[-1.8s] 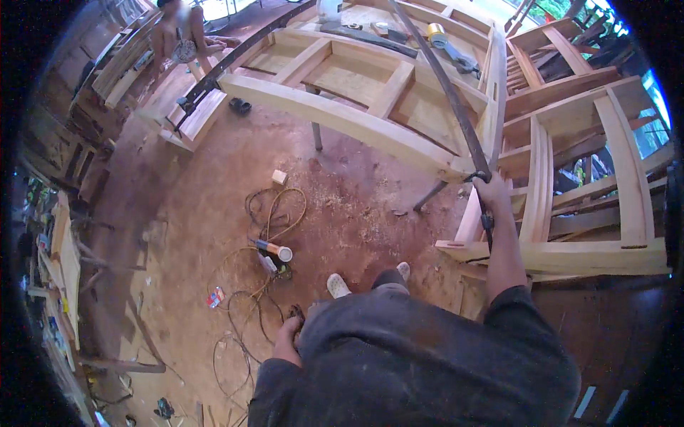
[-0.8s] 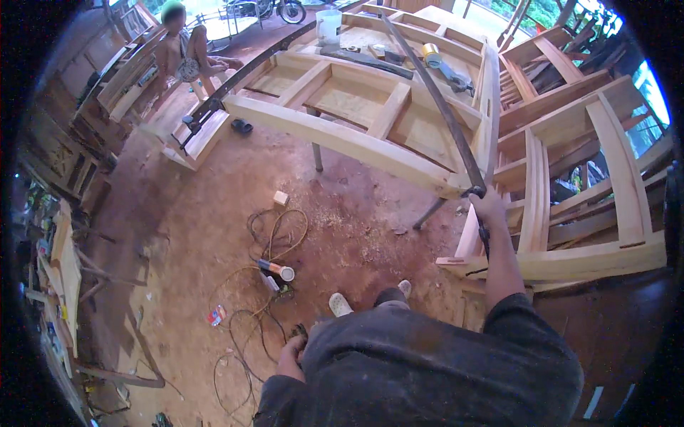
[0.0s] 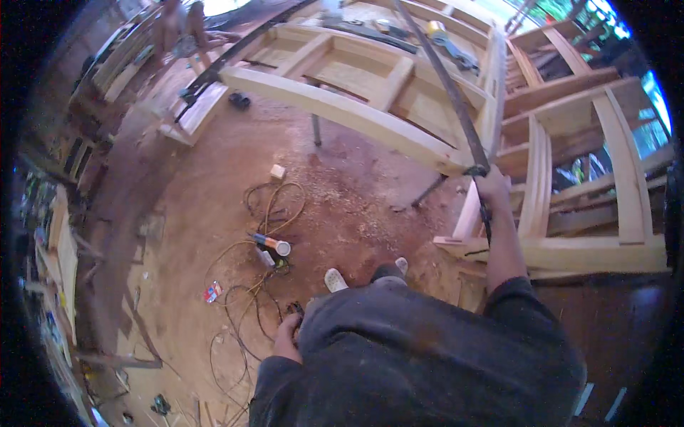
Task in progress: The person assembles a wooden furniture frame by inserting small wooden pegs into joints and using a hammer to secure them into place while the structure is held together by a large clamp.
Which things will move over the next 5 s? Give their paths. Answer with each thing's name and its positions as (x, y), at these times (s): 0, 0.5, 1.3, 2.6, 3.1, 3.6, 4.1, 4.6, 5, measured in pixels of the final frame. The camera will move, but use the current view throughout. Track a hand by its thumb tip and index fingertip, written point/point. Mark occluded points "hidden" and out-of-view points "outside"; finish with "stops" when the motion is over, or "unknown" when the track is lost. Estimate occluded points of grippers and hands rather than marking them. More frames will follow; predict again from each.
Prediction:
claw hammer with wooden handle: (295, 311) (293, 310) (295, 303) hidden (397, 235) (359, 235) (360, 233) (384, 231) (369, 228)
left hand: (306, 312)/(308, 316) (302, 314)/(305, 317) (293, 302)/(298, 303) (407, 210)/(405, 215) (413, 217)/(406, 223) (375, 219)/(382, 222) (398, 216)/(398, 218) (422, 213)/(414, 213) (474, 177)/(476, 180)
right hand: (476, 174)/(485, 169) (481, 173)/(488, 170) (444, 194)/(442, 189) (428, 280)/(424, 274) (391, 248)/(392, 243) (385, 229)/(382, 227) (386, 228)/(384, 226) (408, 221)/(405, 220) (402, 233)/(401, 232)

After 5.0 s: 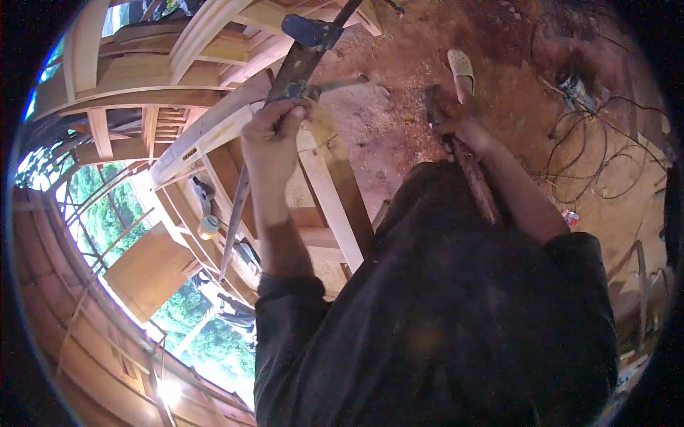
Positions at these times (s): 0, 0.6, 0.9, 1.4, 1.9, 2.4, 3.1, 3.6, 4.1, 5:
claw hammer with wooden handle: (463, 155) (469, 172) (472, 173) (474, 174) (462, 116) (430, 117) (417, 121) (431, 130) (419, 129) (411, 113)
thin metal nail: (308, 111) (324, 137) (313, 125) (323, 117) (323, 121) (326, 122) (330, 124) (329, 120) (328, 117) (323, 118)
left hand: (299, 105)/(299, 97) (322, 130)/(317, 123) (314, 114)/(308, 108) (320, 115)/(319, 112) (320, 113)/(320, 106) (321, 106)/(322, 100) (321, 109)/(324, 105) (323, 109)/(322, 103) (324, 111)/(324, 103) (320, 109)/(315, 111)
right hand: (439, 109)/(435, 107) (450, 152)/(450, 159) (452, 150)/(451, 157) (453, 151)/(453, 159) (450, 122)/(445, 118) (414, 105)/(413, 104) (399, 113)/(402, 110) (403, 131)/(411, 102) (403, 126)/(406, 100) (397, 124)/(390, 80)

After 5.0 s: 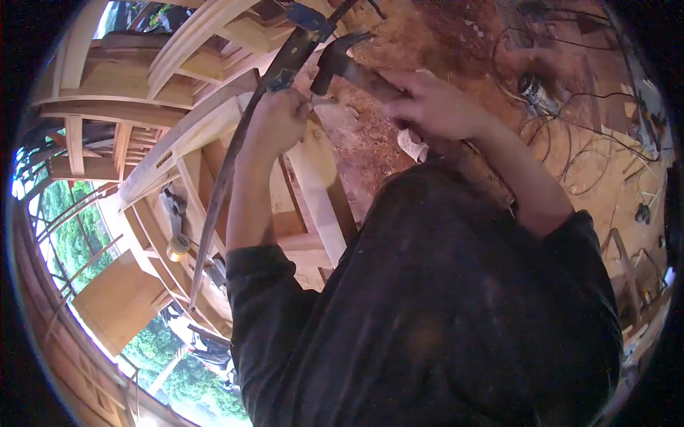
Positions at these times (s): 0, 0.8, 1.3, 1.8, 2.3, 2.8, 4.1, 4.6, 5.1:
claw hammer with wooden handle: (398, 98) (409, 92) (449, 80) (465, 66) (406, 73) (394, 84) (464, 70) (512, 67) (550, 68)
left hand: (308, 101)/(301, 105) (267, 145)/(282, 156) (285, 138)/(286, 152) (321, 125)/(292, 142) (313, 121)/(294, 147) (311, 120)/(293, 147) (300, 124)/(293, 150) (262, 142)/(265, 144) (272, 145)/(269, 150)
right hand: (387, 105)/(376, 71) (409, 102)/(397, 79) (440, 84)/(431, 81) (455, 73)/(460, 78) (405, 83)/(408, 86) (393, 92)/(395, 95) (441, 68)/(451, 78) (529, 31)/(521, 38) (536, 44)/(522, 45)

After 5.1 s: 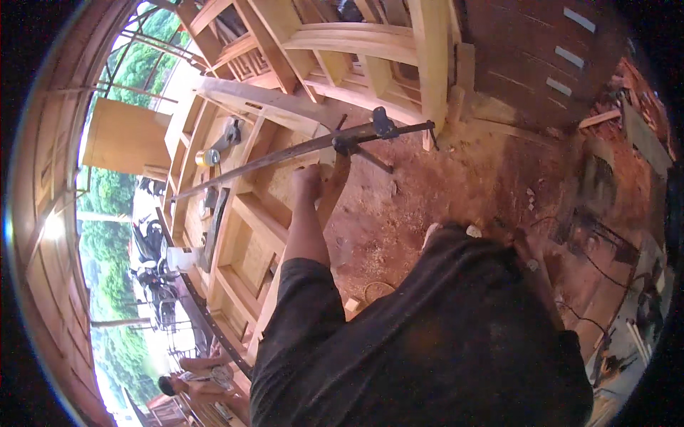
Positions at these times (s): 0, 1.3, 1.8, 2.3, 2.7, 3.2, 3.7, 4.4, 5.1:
claw hammer with wooden handle: (529, 262) (520, 261) (517, 265) (517, 266) (517, 265) (511, 269) (484, 280) (418, 254) (398, 218)
left hand: (318, 164)/(315, 165) (317, 176)/(317, 175) (313, 178)/(307, 176) (312, 170)/(312, 169) (310, 165)/(312, 167) (343, 159)/(343, 154) (348, 157)/(351, 153) (353, 160)/(354, 158) (356, 159)/(356, 156)
right hand: (533, 238)/(522, 233) (515, 237)/(512, 238) (519, 235)/(514, 238) (520, 232)/(513, 237) (517, 235)/(508, 237) (520, 244)/(511, 246) (494, 251)/(489, 249) (410, 257)/(427, 249) (388, 214)/(408, 195)

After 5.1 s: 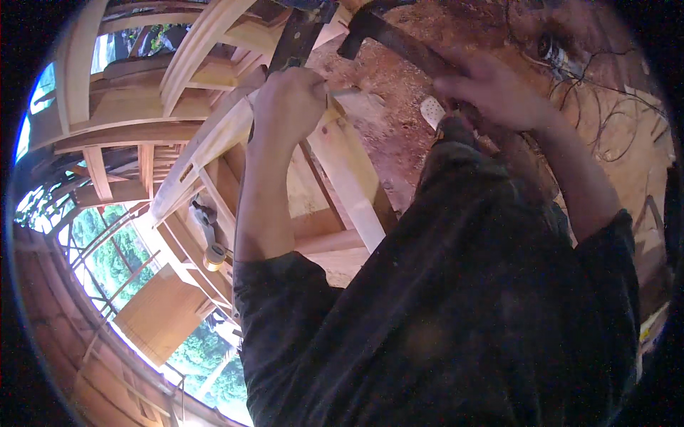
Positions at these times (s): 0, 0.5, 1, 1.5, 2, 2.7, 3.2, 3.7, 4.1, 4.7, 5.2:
claw hammer with wooden handle: (449, 77) (437, 62) (431, 68) (428, 62) (477, 106) (509, 113) (517, 121) (519, 118) (519, 114) (485, 83) (428, 67)
left hand: (322, 79)/(319, 79) (325, 85)/(321, 83) (318, 88)/(312, 87) (302, 128)/(299, 152) (335, 140)/(326, 135) (314, 117)/(314, 119) (320, 121)/(315, 126) (319, 130)/(317, 128) (315, 131)/(314, 121) (302, 116)/(307, 123) (330, 103)/(310, 116)
right hand: (438, 81)/(424, 45) (430, 77)/(413, 42) (428, 85)/(409, 51) (434, 77)/(414, 46) (460, 103)/(463, 109) (511, 103)/(508, 106) (512, 113)/(503, 112) (515, 114)/(509, 111) (513, 101)/(508, 104) (472, 75)/(462, 70) (428, 81)/(413, 54)

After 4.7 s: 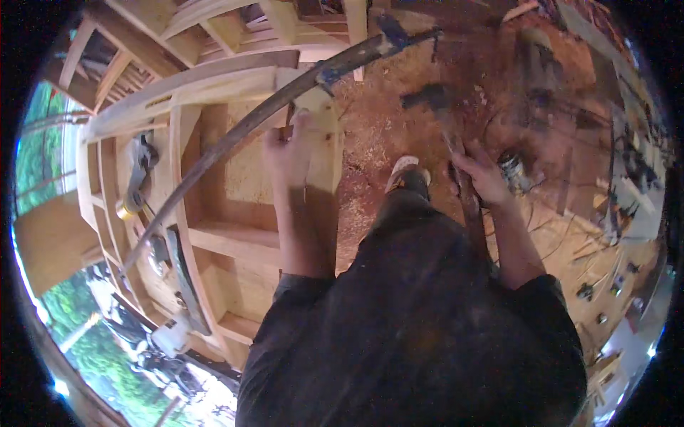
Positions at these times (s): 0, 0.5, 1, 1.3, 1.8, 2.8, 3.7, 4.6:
claw hammer with wooden handle: (460, 165) (432, 135) (421, 121) (424, 126) (425, 130) (428, 119) (431, 122) (417, 121)
left hand: (308, 114)/(304, 122) (337, 118)/(313, 119) (322, 126)/(309, 125) (316, 126)/(301, 135) (326, 122)/(307, 123) (336, 116)/(317, 112) stops
right hand: (454, 156)/(448, 148) (431, 145)/(424, 120) (423, 130)/(409, 94) (424, 134)/(408, 104) (424, 132)/(409, 101) (424, 127)/(406, 93) (430, 125)/(416, 86) (408, 124)/(391, 96)

